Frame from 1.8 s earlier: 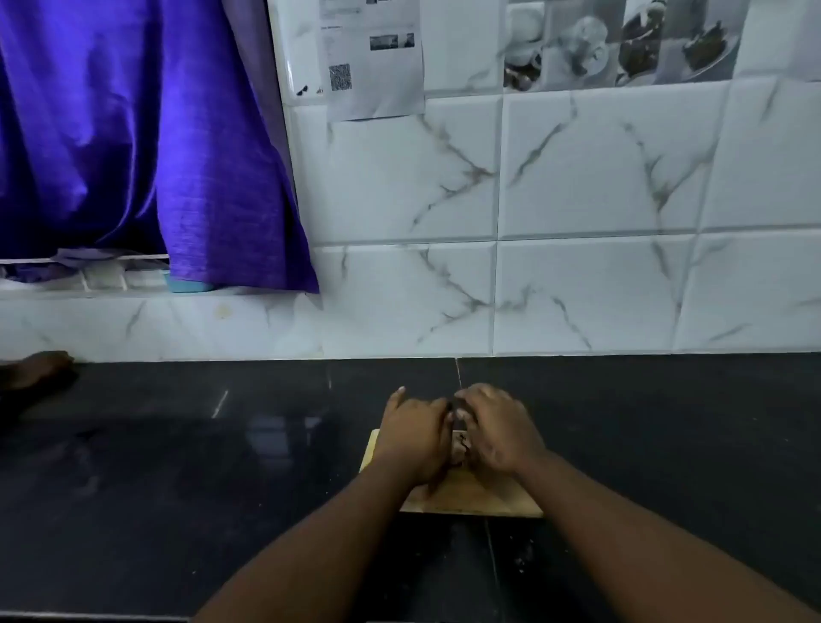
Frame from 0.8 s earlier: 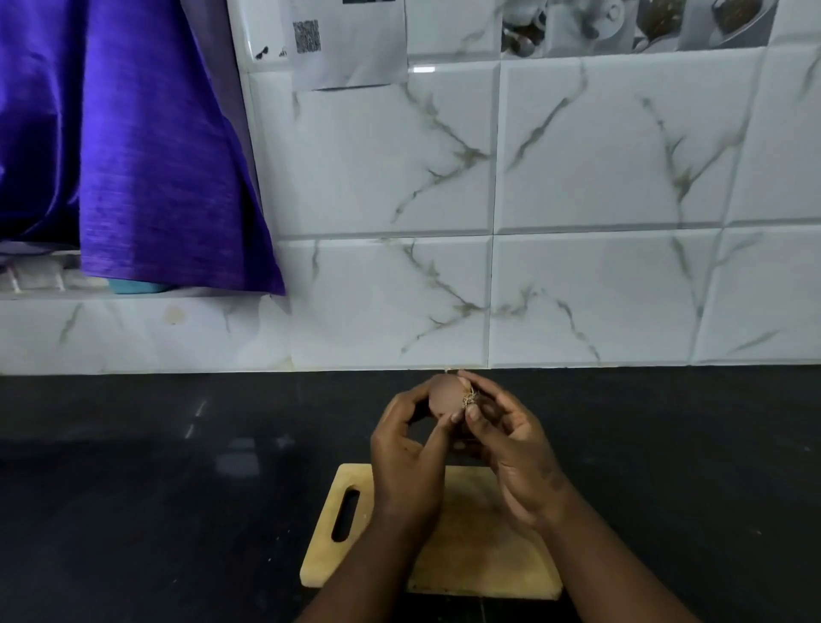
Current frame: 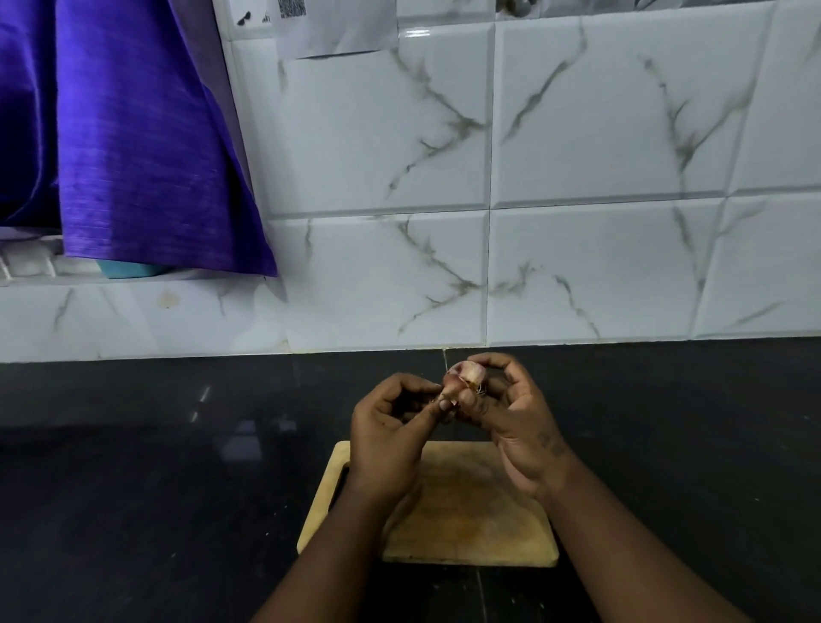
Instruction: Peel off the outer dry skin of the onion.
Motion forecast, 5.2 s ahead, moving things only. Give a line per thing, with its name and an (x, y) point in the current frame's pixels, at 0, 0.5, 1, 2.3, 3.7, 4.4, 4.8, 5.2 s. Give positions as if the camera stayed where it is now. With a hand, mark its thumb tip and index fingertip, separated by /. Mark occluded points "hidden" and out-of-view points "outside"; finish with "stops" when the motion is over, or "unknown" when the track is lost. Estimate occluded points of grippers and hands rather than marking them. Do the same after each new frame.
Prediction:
small red onion: (464, 382) (466, 380) (453, 393) (458, 400) (478, 392) (470, 405) stops
left hand: (445, 404)/(440, 393) (453, 457)/(463, 464) (442, 405)/(441, 360) (436, 393)/(439, 426) (464, 401)/(479, 432) (446, 434)/(444, 472) (451, 447)/(454, 452) (443, 407)/(444, 440)
right hand: (459, 395)/(466, 365) (480, 384)/(467, 358) (465, 388)/(454, 381) (457, 407)/(453, 381) (485, 383)/(462, 376) (473, 402)/(458, 388) (471, 411)/(459, 392) (468, 410)/(456, 389)

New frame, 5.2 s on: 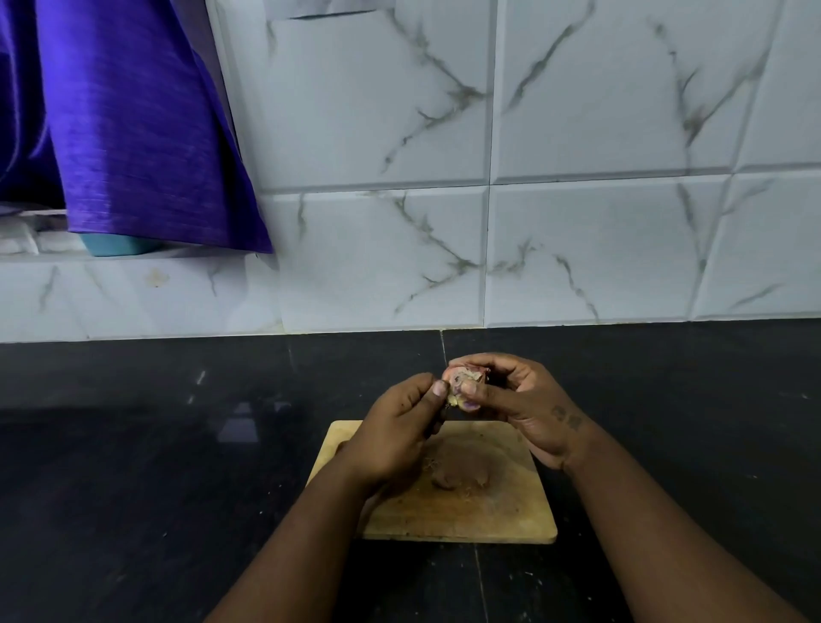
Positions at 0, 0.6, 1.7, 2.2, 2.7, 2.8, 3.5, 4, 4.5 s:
small red onion: (464, 387) (480, 363) (455, 387) (463, 378) (462, 385) (459, 384) (453, 377) (458, 375) (463, 374)
left hand: (441, 385)/(442, 419) (446, 387)/(439, 420) (426, 378)/(434, 370) (429, 373)/(439, 382) (439, 387)/(447, 372) (437, 386)/(440, 374) (424, 373)/(428, 363) (424, 369)/(430, 353) (431, 381)/(445, 372)
right hand: (467, 389)/(454, 367) (479, 360)/(477, 344) (443, 403)/(441, 367) (454, 391)/(452, 360) (453, 396)/(450, 368) (452, 397)/(449, 366) (444, 391)/(442, 361) (451, 389)/(448, 358) (455, 384)/(454, 358)

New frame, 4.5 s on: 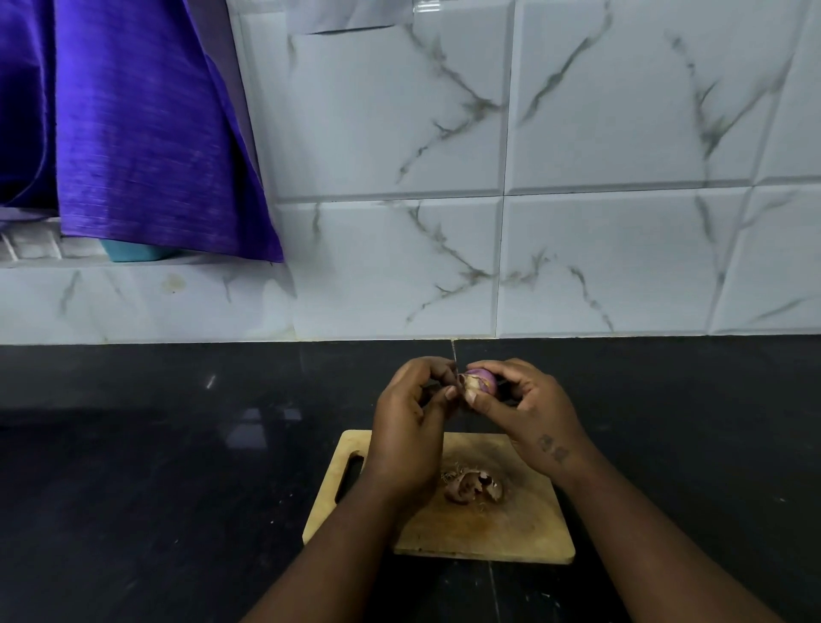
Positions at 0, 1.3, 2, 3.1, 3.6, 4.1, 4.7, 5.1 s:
small red onion: (478, 385) (468, 387) (469, 387) (473, 381) (492, 369) (472, 384) stops
left hand: (445, 392)/(460, 384) (440, 386)/(447, 379) (441, 385)/(444, 379) (440, 381)/(450, 379) (450, 413)/(457, 431) (467, 385)/(460, 384) (455, 385)/(463, 383) (446, 388)/(460, 380)
right hand: (470, 396)/(469, 369) (462, 404)/(462, 368) (462, 405)/(461, 370) (473, 391)/(474, 360) (500, 373)/(499, 345) (474, 401)/(478, 371) stops

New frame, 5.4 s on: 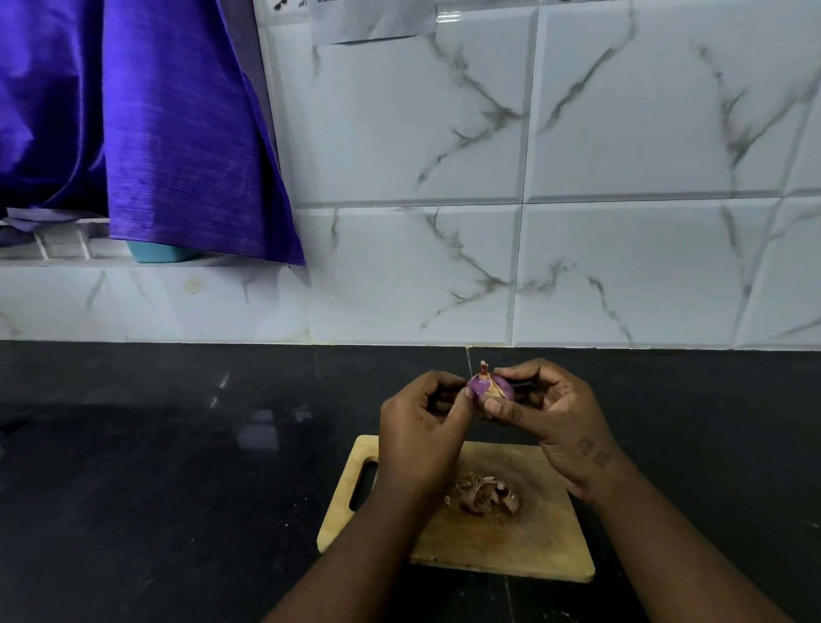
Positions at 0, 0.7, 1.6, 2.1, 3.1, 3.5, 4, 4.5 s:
small red onion: (490, 392) (486, 394) (492, 398) (492, 392) (489, 392) (491, 400) (488, 405) (480, 405)
left hand: (470, 389)/(477, 386) (466, 396)/(460, 404) (472, 397)/(477, 387) (454, 396)/(470, 387) (454, 399)/(461, 402) (458, 404)/(467, 429) (465, 393)/(467, 382) (455, 390)/(462, 387)
right hand: (489, 410)/(497, 377) (488, 415)/(498, 383) (496, 398)/(492, 374) (501, 394)/(498, 370) (497, 397)/(494, 366) (502, 394)/(489, 369) (489, 400)/(479, 383) (473, 409)/(468, 383)

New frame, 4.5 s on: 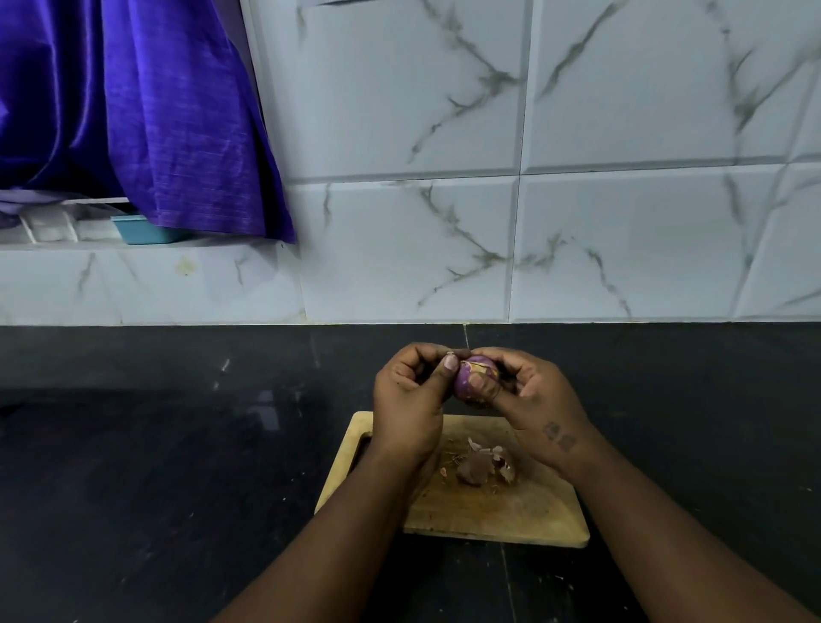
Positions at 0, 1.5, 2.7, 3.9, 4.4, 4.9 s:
small red onion: (476, 378) (493, 372) (498, 361) (489, 373) stops
left hand: (450, 364)/(458, 361) (466, 369)/(471, 358) (462, 380)/(468, 400) (467, 380)/(468, 376) (460, 375)/(463, 370) (458, 380)/(463, 385)
right hand: (469, 381)/(463, 356) (494, 369)/(483, 343) (513, 353)/(490, 334) (481, 384)/(477, 352) (479, 379)/(479, 349) (474, 382)/(473, 349)

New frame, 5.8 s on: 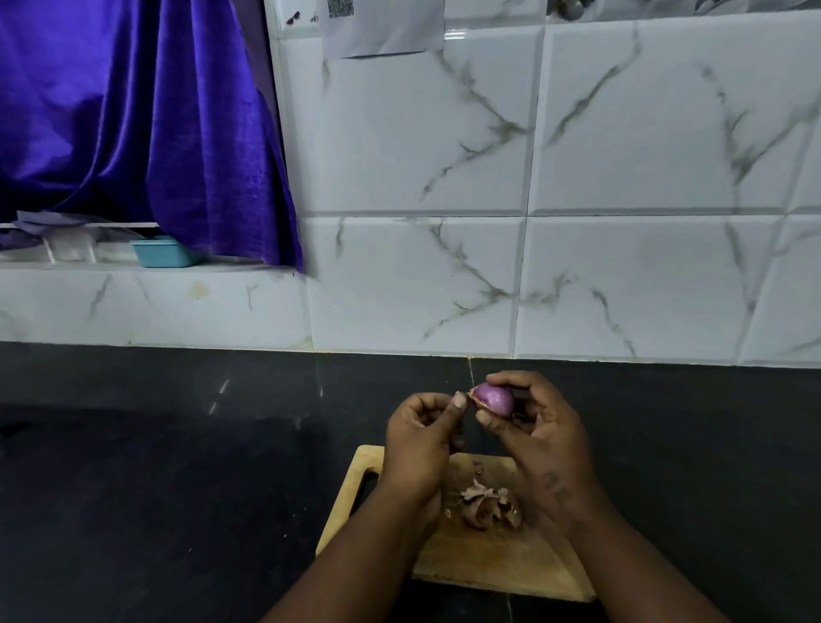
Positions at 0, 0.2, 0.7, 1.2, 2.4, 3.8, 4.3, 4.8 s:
small red onion: (494, 399) (491, 400) (481, 405) (475, 408) (493, 406) (494, 411) (504, 411) (504, 418)
left hand: (461, 401)/(460, 405) (470, 406)/(474, 403) (457, 403)/(464, 405) (450, 410)/(458, 406) (465, 401)/(472, 391) (459, 400)/(471, 404) (447, 413)/(455, 413) (483, 414)/(488, 396)
right hand: (479, 419)/(490, 384) (479, 419)/(489, 385) (475, 430)/(473, 401) (472, 430)/(465, 404) (494, 407)/(490, 376) (506, 396)/(482, 395) (519, 397)/(483, 396) (507, 397)/(486, 403)

